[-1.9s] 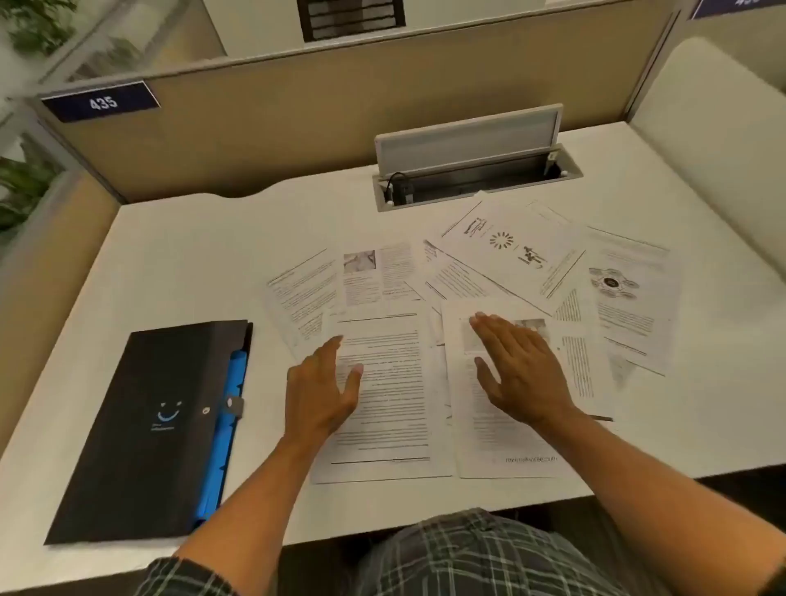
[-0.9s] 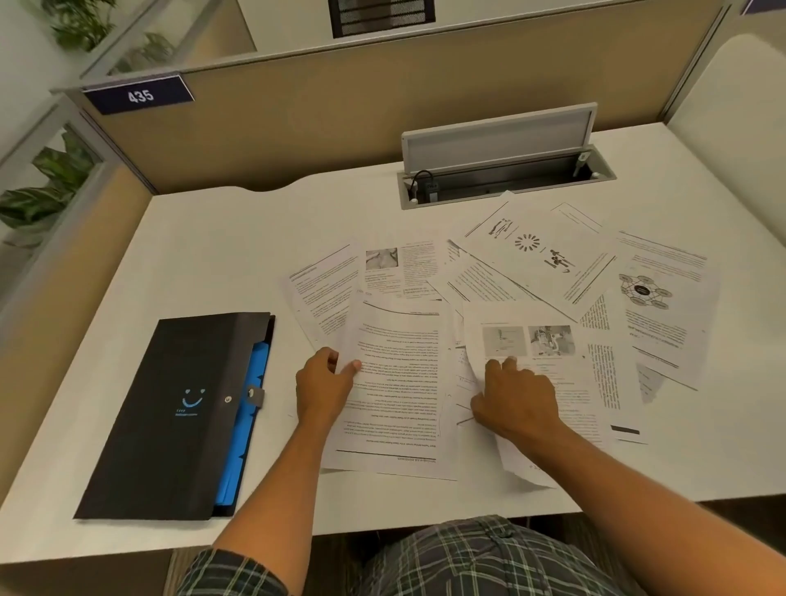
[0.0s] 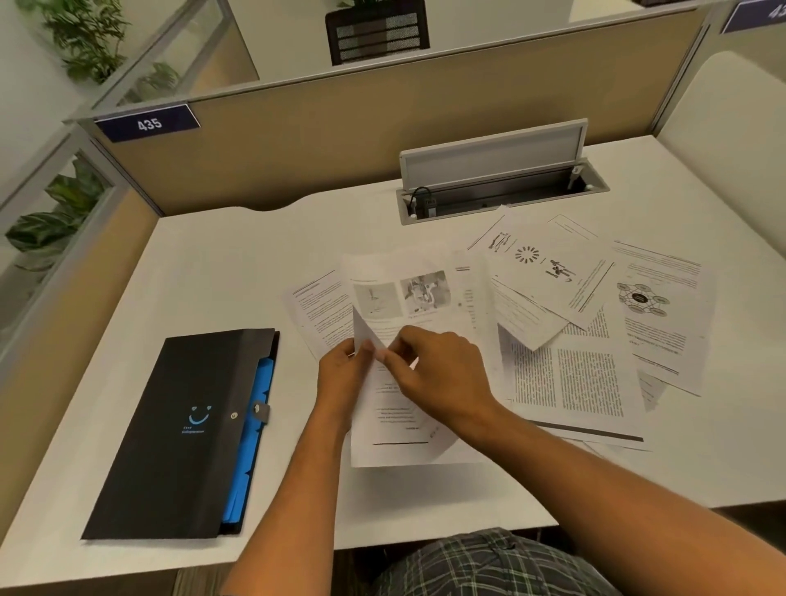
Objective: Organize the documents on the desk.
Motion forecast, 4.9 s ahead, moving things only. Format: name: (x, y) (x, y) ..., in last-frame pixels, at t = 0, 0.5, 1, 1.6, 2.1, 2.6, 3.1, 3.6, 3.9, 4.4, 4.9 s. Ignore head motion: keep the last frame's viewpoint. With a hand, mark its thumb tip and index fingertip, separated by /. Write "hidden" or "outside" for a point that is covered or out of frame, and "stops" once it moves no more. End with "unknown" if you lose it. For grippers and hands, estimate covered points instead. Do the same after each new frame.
text sheet with header and footer lines: (405, 412) (409, 347) (417, 327) (430, 320) (438, 340) (446, 360) (441, 380) (373, 314) (409, 410) (410, 428) hidden
sheet with two photos: (424, 338) (432, 285) (475, 228) (487, 195) (419, 295) (425, 286) (429, 269) (468, 294) (445, 308) (447, 336) (494, 270)
left hand: (376, 338)/(381, 331) (362, 327)/(370, 323) (363, 320)/(373, 311) (367, 307)/(371, 296) unknown
right hand: (374, 349)/(388, 352) (435, 270)/(443, 278) (505, 216)/(510, 216) (528, 215)/(541, 206) (470, 319)/(469, 314) (499, 326)/(484, 315) (507, 302)/(503, 296) (569, 275)/(546, 272) (505, 292)/(502, 274) (483, 317)/(498, 289) (528, 286)/(555, 280)

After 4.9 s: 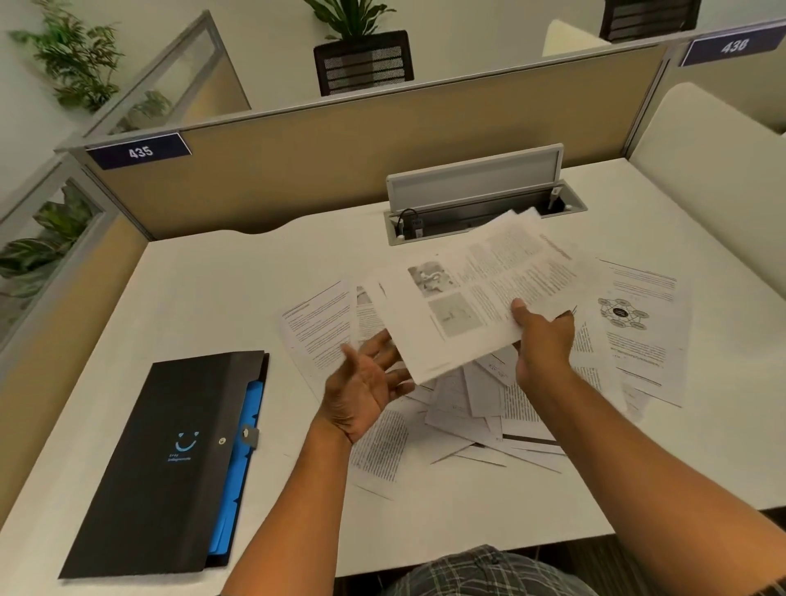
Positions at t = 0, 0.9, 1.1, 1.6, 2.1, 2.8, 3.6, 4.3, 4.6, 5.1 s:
sheet with two photos: (479, 289) (394, 332) (400, 324) (427, 378) (440, 384) (424, 393) (416, 396) (412, 409) (417, 409) (431, 474)
sheet with sunburst and tool drawings: (525, 279) (525, 279) (525, 279) (525, 279) (525, 279) (525, 279) (525, 279) (522, 284) (488, 320) (396, 380)
left hand: (367, 336)/(406, 329) (366, 321)/(369, 299) (351, 309)/(364, 290) (357, 303)/(371, 290) (408, 363)/(405, 346) (397, 373)/(391, 361) (382, 370)/(380, 370) (380, 396)/(374, 386) (375, 391)/(373, 384) (374, 388)/(373, 385)
right hand: (512, 304)/(538, 297) (455, 309)/(503, 268) (442, 320)/(482, 277) (463, 325)/(458, 319) (465, 328)/(463, 315) (552, 361)/(548, 340) (555, 365)/(554, 344) (569, 335)/(561, 333) (467, 349)/(456, 335) (399, 408)/(398, 364)

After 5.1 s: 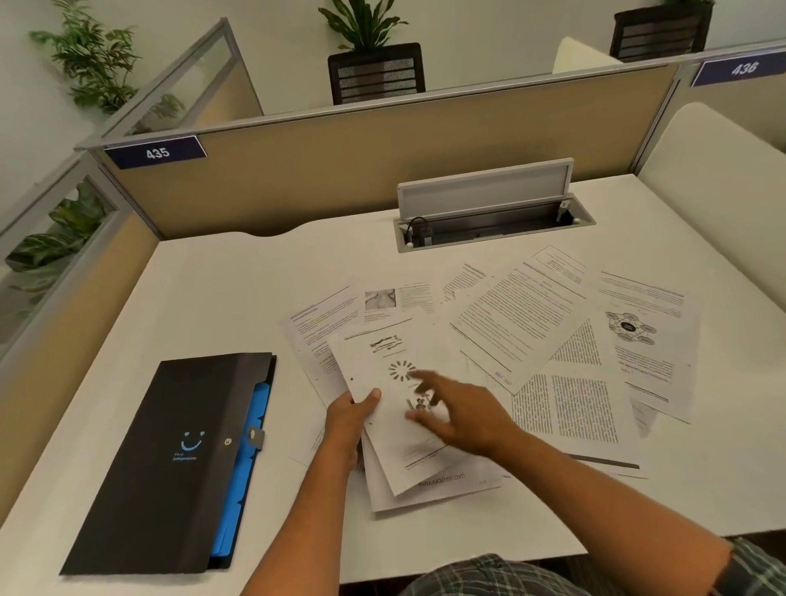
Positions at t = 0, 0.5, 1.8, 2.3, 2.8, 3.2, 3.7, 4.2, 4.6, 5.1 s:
sheet with sunburst and tool drawings: (405, 387) (418, 366) (427, 359) (420, 365) (409, 397) (404, 396) hidden hidden hidden hidden
hole-punched text sheet: (519, 317) (519, 317) (519, 317) (519, 317) (534, 317) (503, 331) (385, 352) (389, 340) (400, 329) (410, 376)
left hand: (380, 394)/(379, 392) (381, 367)/(378, 356) (396, 364)/(390, 350) (391, 372)/(384, 362) (382, 400)/(376, 391) (379, 397)/(374, 388) (375, 379)/(378, 380) (379, 370)/(387, 378) (389, 371)/(386, 357) (390, 398)/(384, 384)
right hand: (407, 415)/(407, 371) (467, 361)/(472, 357) (455, 358)/(459, 339) (472, 338)/(481, 324) (509, 380)/(516, 343) (531, 343)/(525, 329) (482, 409)/(454, 402) (445, 355)/(450, 335) (446, 363)/(452, 341) (475, 371)/(512, 359)

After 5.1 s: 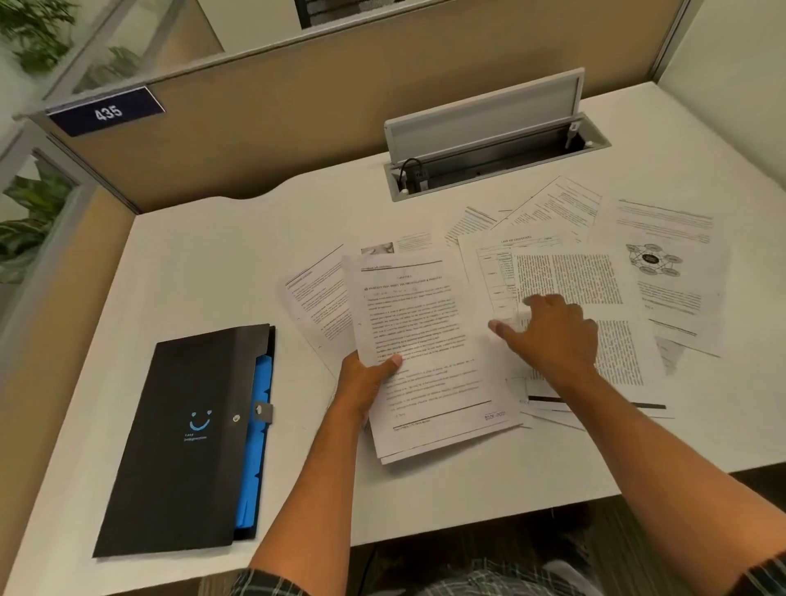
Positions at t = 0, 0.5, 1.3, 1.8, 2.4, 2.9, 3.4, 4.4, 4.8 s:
hole-punched text sheet: (424, 348) (431, 349) (435, 354) (461, 445) hidden hidden hidden hidden hidden
two-column text sheet with black bar: (580, 320) (615, 326) (616, 329) (454, 356) (452, 338) (450, 340) (461, 345) (428, 367) (433, 369)
left hand: (402, 358)/(393, 343) (400, 353)/(390, 335) (406, 357)/(396, 339) (400, 337)/(405, 350) (358, 313)/(399, 322) (408, 345)/(394, 327) (415, 334)/(407, 315) (405, 354)/(396, 340) (407, 371)/(400, 346)
right hand: (491, 321)/(530, 303) (524, 338)/(537, 317) (542, 324)/(554, 272) (423, 287)/(443, 244) (473, 304)/(476, 279) (470, 299)/(466, 274) (469, 277)/(467, 257) (474, 352)/(505, 299) (484, 346)/(503, 301)

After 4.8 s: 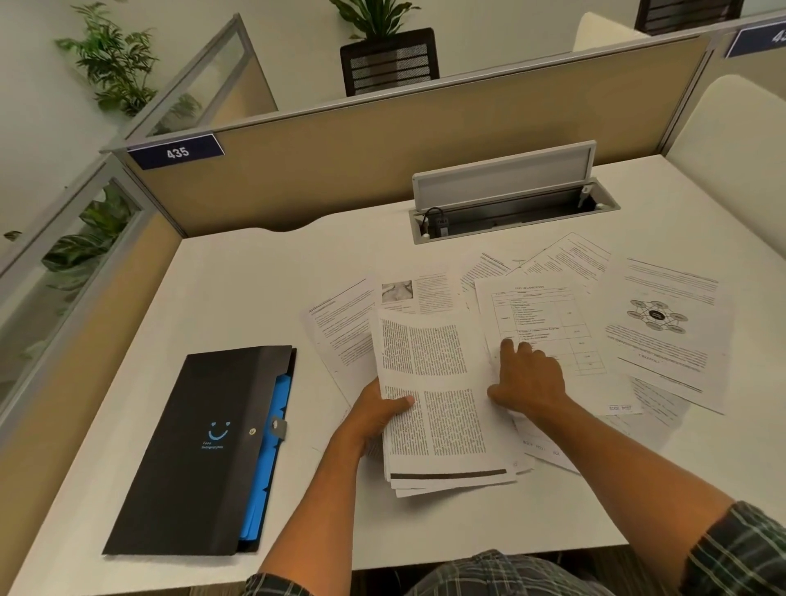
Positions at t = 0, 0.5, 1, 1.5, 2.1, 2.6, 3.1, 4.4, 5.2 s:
sheet with printed table: (550, 344) (539, 344) (440, 385) (442, 372) (460, 345) (466, 359) (463, 384) hidden hidden
sheet with circular diagram: (662, 324) (662, 324) (662, 324) (662, 324) (662, 324) (662, 324) (669, 326) (491, 364) (488, 360)
left hand: (414, 402)/(409, 378) (406, 401)/(407, 363) (401, 354)/(403, 345) (379, 345)/(404, 341) (428, 368)/(416, 337) (428, 367)/(421, 346) (420, 388)/(413, 369) (432, 369)/(428, 356) (457, 357)/(445, 330)
right hand: (487, 386)/(507, 345) (499, 353)/(505, 361) (413, 365)/(411, 364) (471, 373)/(470, 353) (478, 364)/(480, 338) (522, 314)/(537, 313) (614, 360)/(613, 360) (524, 362)/(513, 346) (510, 330)/(509, 308)

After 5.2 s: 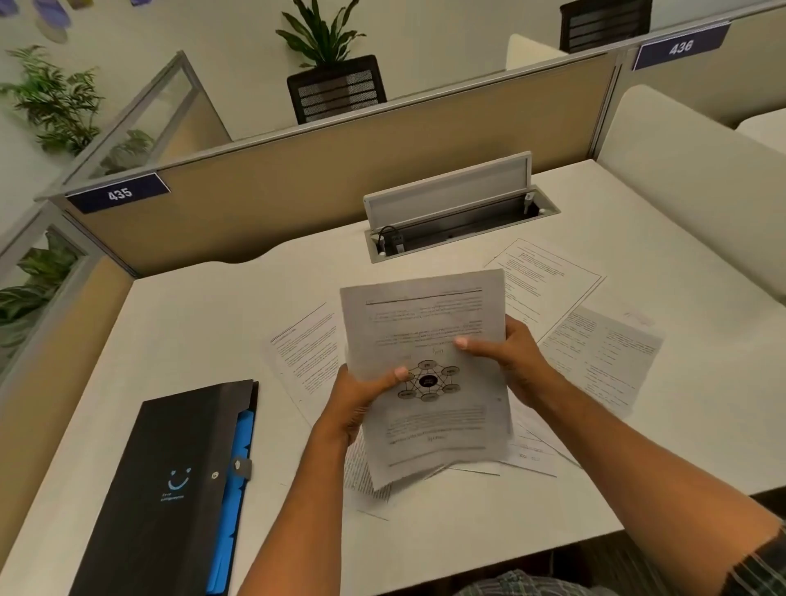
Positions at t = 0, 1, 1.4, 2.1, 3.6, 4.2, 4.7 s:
sheet with circular diagram: (430, 375) (400, 339) (406, 355) (390, 343) (398, 433) hidden hidden
sheet with rectangular border: (540, 285) (540, 285) (540, 285) (540, 285) (405, 345) (415, 340) (400, 347)
left hand: (409, 374)/(398, 348) (387, 354)/(375, 326) (375, 352)/(376, 342) (378, 359)/(370, 352) (346, 363)/(353, 374) (332, 329)/(369, 331) (373, 384)/(367, 371)
right hand: (456, 341)/(456, 319) (432, 347)/(437, 311) (433, 333)/(429, 321) (466, 345)/(489, 316) (439, 328)/(454, 303) (432, 323)/(443, 299) (433, 356)/(432, 337)

